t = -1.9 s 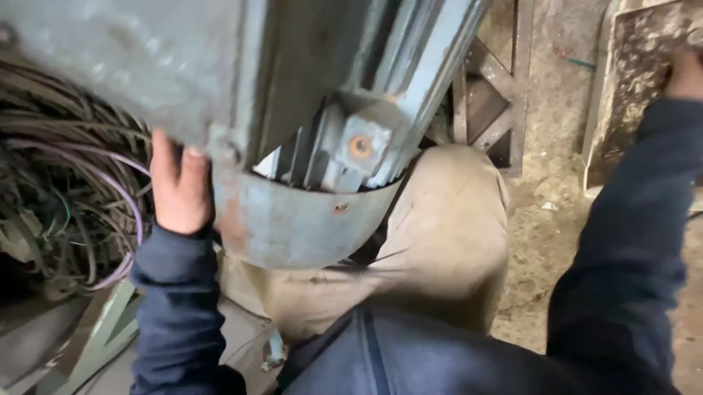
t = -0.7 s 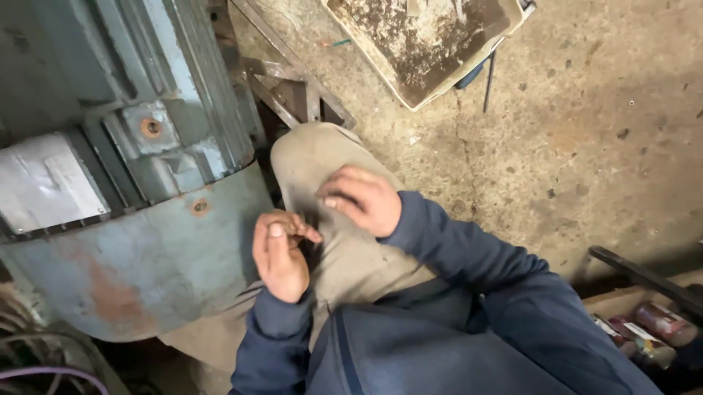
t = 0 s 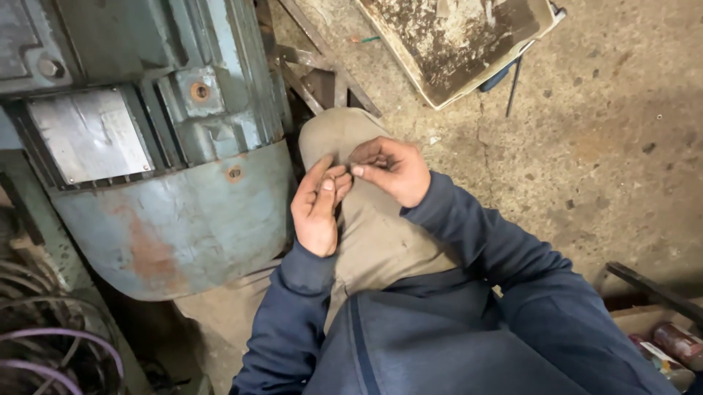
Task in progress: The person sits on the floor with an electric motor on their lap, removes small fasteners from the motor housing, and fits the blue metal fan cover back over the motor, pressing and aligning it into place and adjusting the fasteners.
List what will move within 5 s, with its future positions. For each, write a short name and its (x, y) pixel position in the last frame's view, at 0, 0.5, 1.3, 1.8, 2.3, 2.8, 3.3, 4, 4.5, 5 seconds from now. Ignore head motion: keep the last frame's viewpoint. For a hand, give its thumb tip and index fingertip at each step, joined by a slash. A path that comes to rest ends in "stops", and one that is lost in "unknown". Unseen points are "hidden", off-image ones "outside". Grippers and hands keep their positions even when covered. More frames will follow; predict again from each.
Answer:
small hex bolt with washer: (349, 168) (352, 168) (345, 177) (346, 177) (350, 176) (329, 171) (262, 186) (236, 182) (234, 181) (229, 178)
left hand: (326, 182)/(329, 164) (321, 180)/(334, 165) (341, 181)/(343, 157) (337, 183)/(340, 172) (345, 183)/(342, 172) (313, 238)/(268, 203) (267, 233)/(207, 174) (264, 242)/(209, 177) (259, 239)/(203, 177) (255, 242)/(199, 181)
right hand: (359, 172)/(357, 162) (357, 173)/(357, 167) (353, 174)/(349, 167) (356, 177)/(355, 168) (356, 180)/(348, 169) (326, 175)/(331, 159) (274, 185)/(265, 174) (247, 183)/(235, 171) (248, 183)/(232, 173) (260, 183)/(228, 178)

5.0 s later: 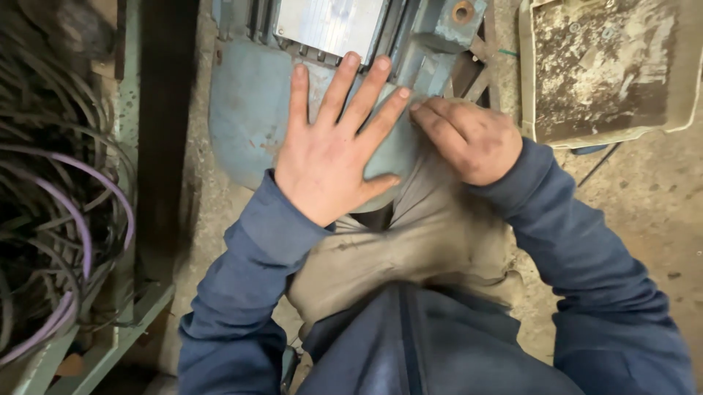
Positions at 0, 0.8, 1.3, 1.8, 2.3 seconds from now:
left hand: (390, 181)/(404, 92) (387, 181)/(398, 98) (388, 177)/(396, 101) (386, 177)/(393, 106) (339, 226)/(309, 164)
right hand: (436, 130)/(417, 106) (418, 126)/(417, 111) (423, 128)/(430, 116) (414, 124)/(434, 124) (411, 133)/(426, 122)

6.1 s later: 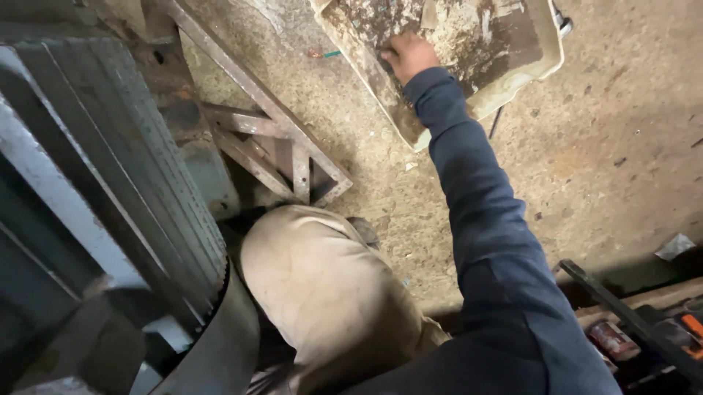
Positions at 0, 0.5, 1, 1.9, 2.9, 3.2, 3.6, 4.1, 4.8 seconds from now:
small hex bolt with washer: hidden hidden (331, 177) outside outside outside outside outside (267, 236)
right hand: (384, 52)/(386, 45) (380, 49)/(386, 37) (335, 188)/(331, 170) outside outside outside outside outside (279, 234)/(263, 229)

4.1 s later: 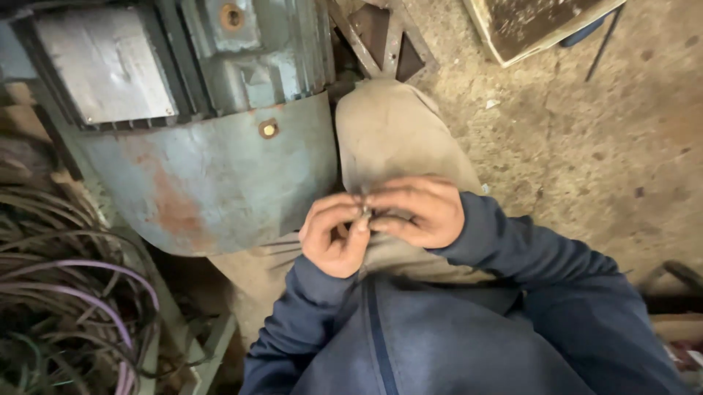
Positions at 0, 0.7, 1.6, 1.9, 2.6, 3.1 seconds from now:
small hex bolt with washer: (365, 210) (370, 78) (318, 87) (327, 88) (355, 74) (343, 83)
left hand: (365, 216)/(353, 209) (358, 169)/(359, 113) (333, 176)/(340, 123) (332, 171)/(330, 127) (340, 147)/(348, 108) (355, 128)/(356, 99)
right hand: (378, 220)/(374, 198) (380, 78)/(368, 73) (323, 87)/(314, 85) (331, 89)/(324, 87) (360, 74)/(352, 71) (348, 84)/(340, 82)

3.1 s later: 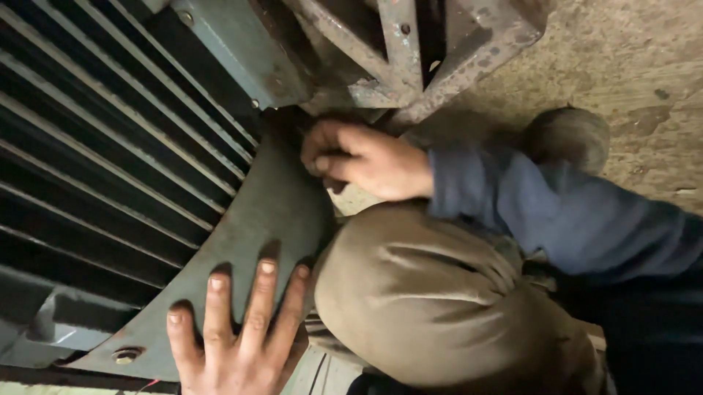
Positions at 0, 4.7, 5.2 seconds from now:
small hex bolt with washer: (311, 167) (322, 37) (320, 30)
left hand: (300, 309)/(297, 268) (67, 323)/(61, 299) (62, 157)/(79, 129)
right hand: (319, 167)/(308, 163) (331, 35)/(318, 37) (348, 27)/(335, 30)

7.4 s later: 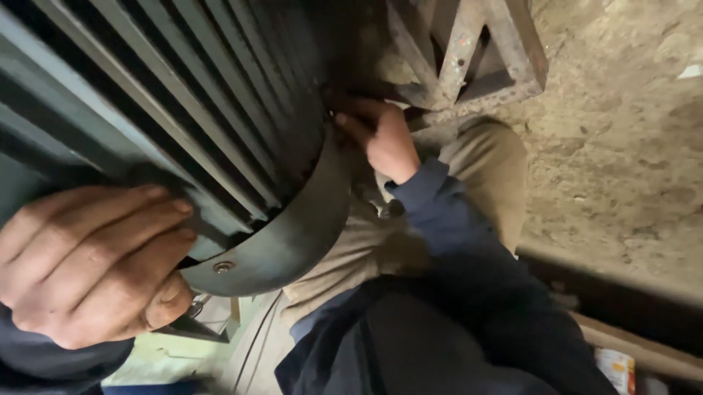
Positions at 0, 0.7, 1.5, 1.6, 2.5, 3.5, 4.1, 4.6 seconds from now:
left hand: (194, 265)/(186, 231) (211, 264)/(208, 232) (220, 281)/(214, 244) (218, 280)/(219, 244) (212, 261)/(216, 230) (203, 255)/(218, 229) (200, 256)/(212, 237) (207, 261)/(208, 239)
right hand: (340, 119)/(338, 109) (346, 117)/(347, 115) (355, 104)/(355, 101) (357, 104)/(352, 102) (352, 106)/(353, 102) (356, 96)/(350, 86) (351, 103)/(345, 92) (345, 102)/(337, 97)

